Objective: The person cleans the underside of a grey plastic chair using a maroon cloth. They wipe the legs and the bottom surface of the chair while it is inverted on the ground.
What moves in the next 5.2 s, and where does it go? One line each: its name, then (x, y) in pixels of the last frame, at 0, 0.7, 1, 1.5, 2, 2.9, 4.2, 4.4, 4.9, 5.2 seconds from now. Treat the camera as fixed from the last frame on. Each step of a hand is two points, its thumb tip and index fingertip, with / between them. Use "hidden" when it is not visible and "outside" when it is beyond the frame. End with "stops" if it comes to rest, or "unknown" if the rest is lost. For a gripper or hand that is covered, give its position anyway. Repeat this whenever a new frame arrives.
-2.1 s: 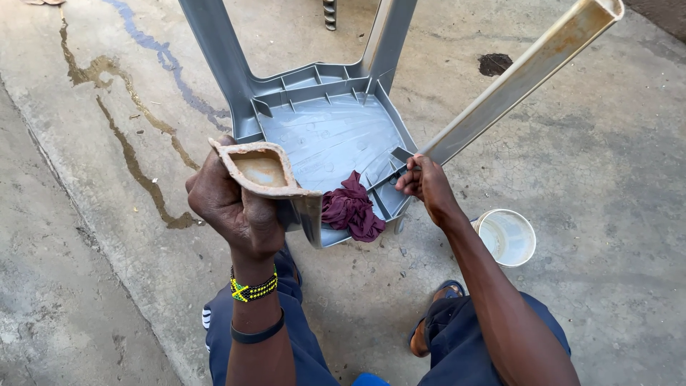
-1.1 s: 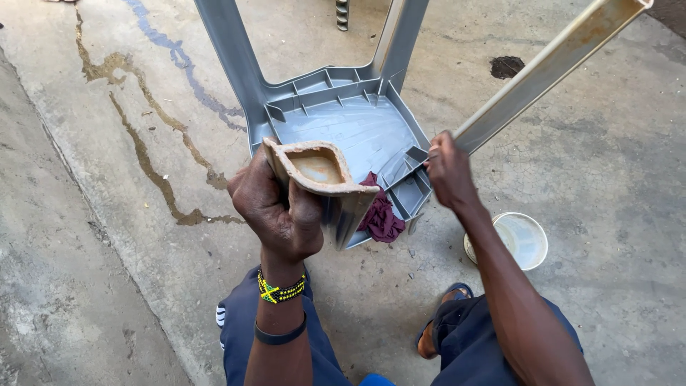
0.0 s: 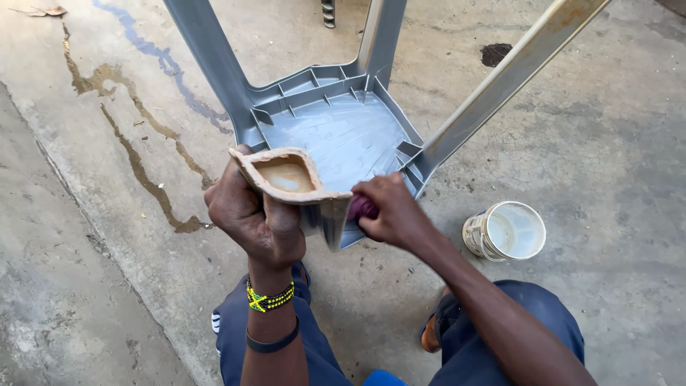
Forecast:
grey plastic chair: (332, 139) (331, 146) (317, 146) (328, 150) (358, 158) (409, 142) (419, 147) (406, 143) (375, 141) (390, 143)
maroon cloth: (362, 207) (408, 165) (444, 162) (433, 276) (511, 183) (438, 189) (502, 217) (510, 178) (539, 138) (527, 138)
left hand: (273, 179)/(278, 188) (265, 179)/(269, 188) (254, 174)/(262, 183) (191, 206)/(227, 211) (214, 246)/(291, 239) (209, 276)/(273, 267) (244, 217)/(254, 219) (210, 163)/(247, 215) (155, 181)/(212, 222) (185, 215)/(203, 229)
right hand: (363, 217)/(357, 192) (404, 161)/(411, 151) (465, 128)/(471, 125) (424, 248)/(408, 241) (514, 169)/(498, 164) (444, 193)/(439, 190) (470, 206)/(457, 209) (501, 164)/(491, 159) (570, 124)/(561, 112) (545, 133)/(543, 116)

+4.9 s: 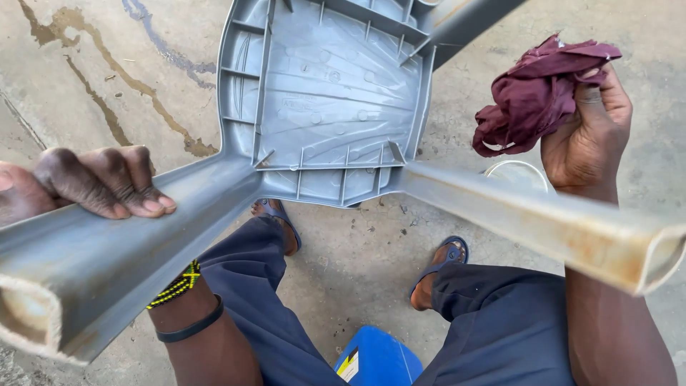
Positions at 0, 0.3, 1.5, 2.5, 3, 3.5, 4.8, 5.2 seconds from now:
grey plastic chair: (327, 102) (349, 104) (378, 114) (288, 142) (308, 161) (284, 192) (346, 167) (372, 145)
maroon cloth: (536, 94) (509, 97) (411, 166) (409, 170) (438, 114) (305, 34) (355, 65) (284, 99)
left hand: (13, 171)/(114, 214) (66, 210)/(106, 222) (89, 196)/(168, 238) (74, 219)/(190, 242) (145, 227)/(225, 261) (126, 197)/(207, 242) (138, 215)/(220, 261) (131, 236)/(228, 260)
right hand: (584, 72)/(576, 55) (550, 84)/(551, 61) (408, 177)/(430, 156) (413, 193)/(424, 164) (426, 146)/(424, 106) (286, 91)/(274, 56) (353, 91)/(366, 34) (289, 140)/(293, 144)

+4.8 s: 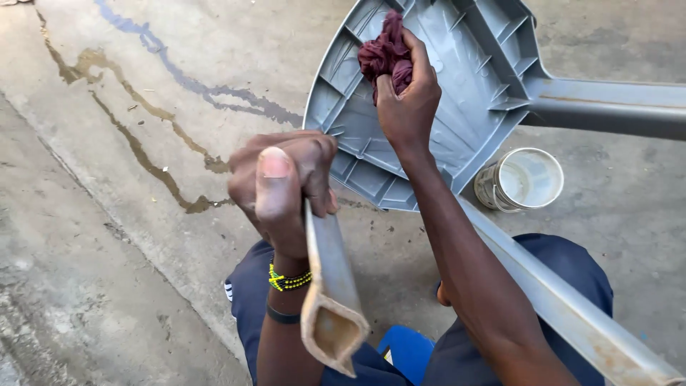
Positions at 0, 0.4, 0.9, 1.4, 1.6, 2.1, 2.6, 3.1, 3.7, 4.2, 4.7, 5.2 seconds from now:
grey plastic chair: (429, 107) (448, 89) (348, 111) (367, 102) (400, 107) (430, 110) (438, 93) (365, 96) (388, 93) (438, 90) (439, 94) (432, 93)
maroon cloth: (386, 58) (317, 99) (338, 83) (305, 120) (319, 110) (356, 84) (330, 83) (363, 149) (347, 174) (361, 186) (353, 162) (373, 193)
left hand: (279, 151)/(315, 208) (288, 157)/(320, 208) (164, 139)/(211, 197) (189, 159)/(245, 213) (251, 176)/(295, 224) (263, 175)/(296, 228) (281, 169)/(314, 229) (195, 149)/(250, 196) (208, 150)/(272, 205) (268, 161)/(299, 213) (220, 148)/(269, 208) (251, 154)/(288, 212)
right hand: (385, 81)/(395, 28) (322, 137)/(327, 140) (321, 118)/(321, 86) (305, 123)/(293, 114) (311, 131)/(316, 126) (335, 59)/(340, 46) (322, 122)/(323, 121) (368, 105)/(354, 101) (331, 148)/(327, 149) (353, 162)/(323, 152) (353, 149)/(339, 131) (354, 169)/(330, 151)

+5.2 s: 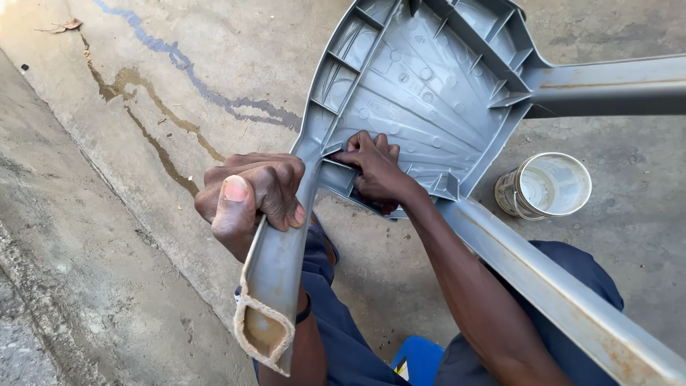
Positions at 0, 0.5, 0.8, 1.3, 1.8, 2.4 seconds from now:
grey plastic chair: (416, 113) (413, 106) (396, 106) (403, 102) stops
maroon cloth: (382, 204) (377, 203) (365, 169) (365, 168) (403, 107) (379, 127)
left hand: (238, 178)/(281, 229) (233, 172)/(278, 227) (212, 162)/(265, 214) (211, 161)/(266, 212) (218, 161)/(270, 214) (218, 166)/(266, 217)
right hand: (361, 180)/(337, 163) (363, 181)/(333, 163) (368, 164)/(354, 133) (373, 164)/(359, 132) (418, 90)/(417, 76) (402, 101)/(395, 96)

